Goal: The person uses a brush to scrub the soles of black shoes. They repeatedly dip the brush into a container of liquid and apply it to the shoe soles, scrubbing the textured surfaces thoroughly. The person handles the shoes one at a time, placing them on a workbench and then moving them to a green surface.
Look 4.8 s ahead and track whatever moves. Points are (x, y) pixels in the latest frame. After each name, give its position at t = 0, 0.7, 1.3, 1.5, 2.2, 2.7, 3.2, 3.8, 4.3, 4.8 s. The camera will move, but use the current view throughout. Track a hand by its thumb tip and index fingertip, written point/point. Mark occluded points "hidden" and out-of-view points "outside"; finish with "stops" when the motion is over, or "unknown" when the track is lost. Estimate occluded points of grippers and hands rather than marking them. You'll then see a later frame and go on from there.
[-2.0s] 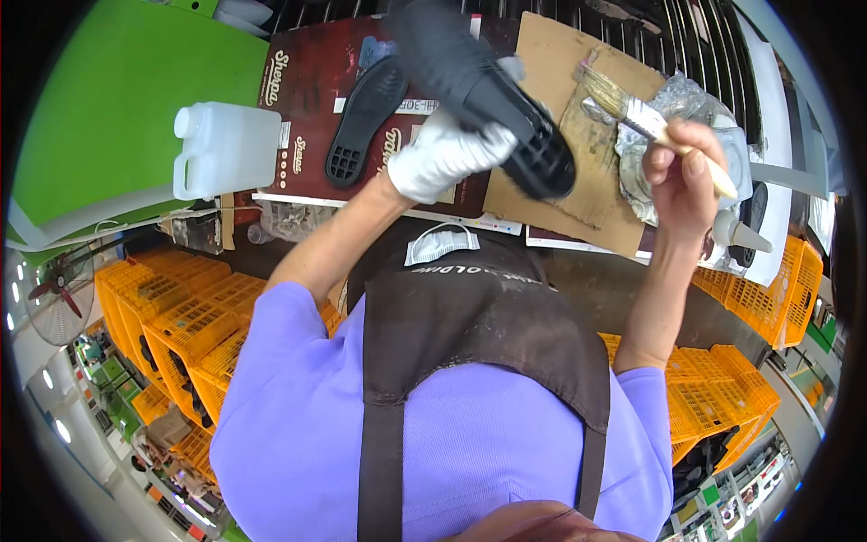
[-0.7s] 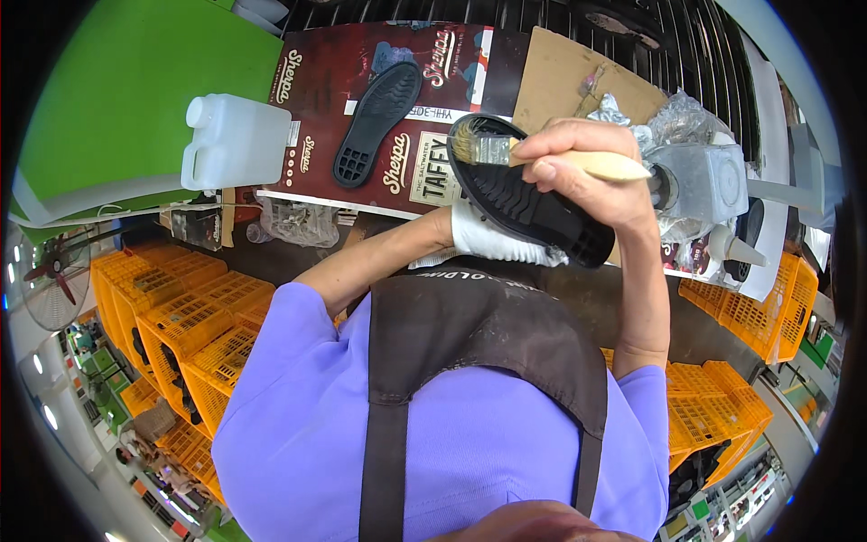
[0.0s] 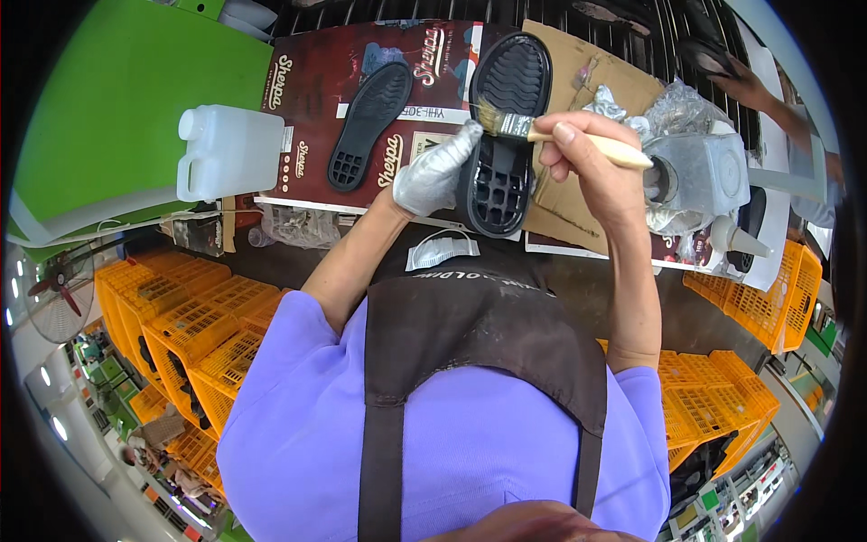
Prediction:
wooden-handled brush: (555, 134) (538, 186) (532, 196) (532, 207) (616, 146) (577, 176) (612, 126) (597, 150) (560, 150) (506, 199)
black shoe sole: (505, 138) (503, 135) (511, 197) (511, 208) (515, 166) (512, 157) (521, 156) (506, 158) (501, 143) (481, 128)
left hand: (466, 127)/(515, 140) (464, 113)/(502, 112) (501, 169)/(529, 182) (504, 197)/(528, 202) (478, 122)/(517, 133) (484, 148)/(511, 149) (495, 195)/(511, 158) (467, 131)/(512, 148) (468, 167)/(483, 152) (437, 115)/(486, 122)
right hand: (557, 126)/(538, 125) (535, 181)/(520, 178) (537, 216)/(520, 207) (544, 224)/(526, 219) (608, 147)/(604, 136) (577, 174)/(566, 168) (600, 118)/(600, 103) (590, 153)/(585, 136) (555, 137)/(541, 148) (514, 225)/(491, 207)

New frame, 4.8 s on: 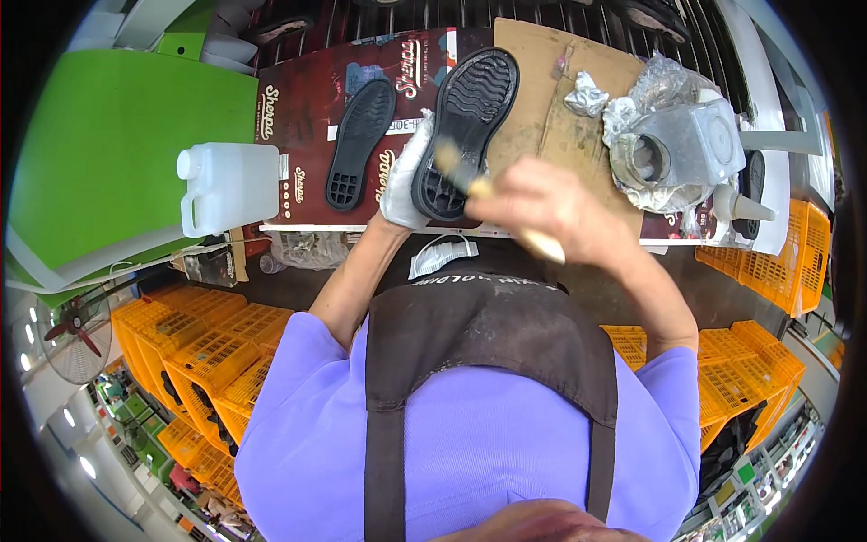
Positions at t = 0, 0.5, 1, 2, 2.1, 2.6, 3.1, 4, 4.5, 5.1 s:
wooden-handled brush: (496, 199) (550, 135) (693, 172) (666, 190) (683, 196) (673, 185) (681, 202) (691, 226) (638, 192) (564, 187)
black shoe sole: (465, 133) (482, 141) outside hidden hidden hidden hidden hidden hidden hidden
black shoe sole: (359, 144) (359, 144) (361, 140) (364, 133) (356, 124) (446, 112) (518, 120) (500, 112) (508, 127) (522, 135)
left hand: (420, 126)/(469, 126) (443, 140)/(488, 143) unknown
right hand: (507, 224)/(482, 210) (539, 142)/(531, 128) (710, 186)/(697, 166) (669, 186)/(663, 176) (682, 186)/(676, 181) (662, 170)/(661, 175) (675, 185)/(670, 186) (688, 227)/(693, 205) (606, 196)/(635, 166) (532, 197)/(554, 161)

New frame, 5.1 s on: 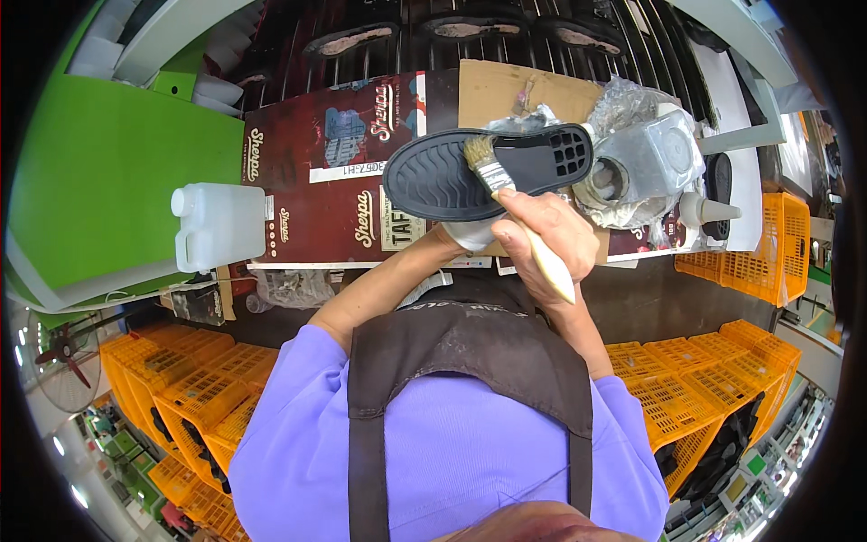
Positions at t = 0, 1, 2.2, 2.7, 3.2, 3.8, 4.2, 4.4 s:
wooden-handled brush: (518, 214) (504, 208) (524, 155) (508, 192) (498, 222) (491, 223) (499, 223) (555, 210)
black shoe sole: (485, 171) (497, 210) (484, 191) (464, 170) (471, 179) (479, 228) (480, 236) (471, 213)
left hand: (534, 203)/(530, 164) (523, 257)/(535, 240) (464, 208)/(490, 194) (417, 157)/(469, 159) (433, 145)/(479, 147) (470, 221)/(497, 211) (464, 227)/(491, 208) (460, 168)/(486, 192)
right hand: (490, 226)/(508, 192) (482, 224)/(487, 199) (514, 159)/(508, 151) (496, 201)/(489, 188) (490, 234)/(481, 221) (497, 246)/(480, 233) (512, 247)/(494, 239) (561, 228)/(546, 224)

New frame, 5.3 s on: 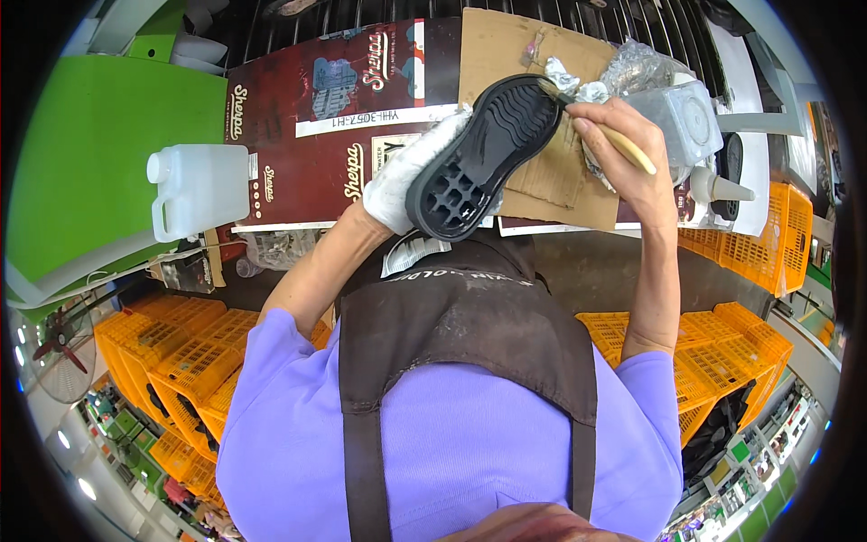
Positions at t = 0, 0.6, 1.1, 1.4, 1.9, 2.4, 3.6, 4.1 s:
wooden-handled brush: (596, 125) (591, 124) (554, 125) (512, 191) (532, 144) (542, 146) (660, 172) (677, 163)
black shoe sole: (485, 156) (472, 137) (473, 138) (464, 129) (463, 126) (445, 97) hidden hidden
left hand: (449, 116)/(486, 126) (444, 116)/(486, 126) (427, 118)/(478, 125) (420, 112)/(467, 113) (414, 112)/(468, 120) (413, 98)/(454, 104) unknown
right hand: (583, 125)/(577, 109) (571, 111)/(565, 114) (540, 131)/(532, 115) (497, 203)/(487, 182) (514, 147)/(510, 132) (531, 154)/(516, 142) (670, 176)/(659, 161) (688, 161)/(679, 157)

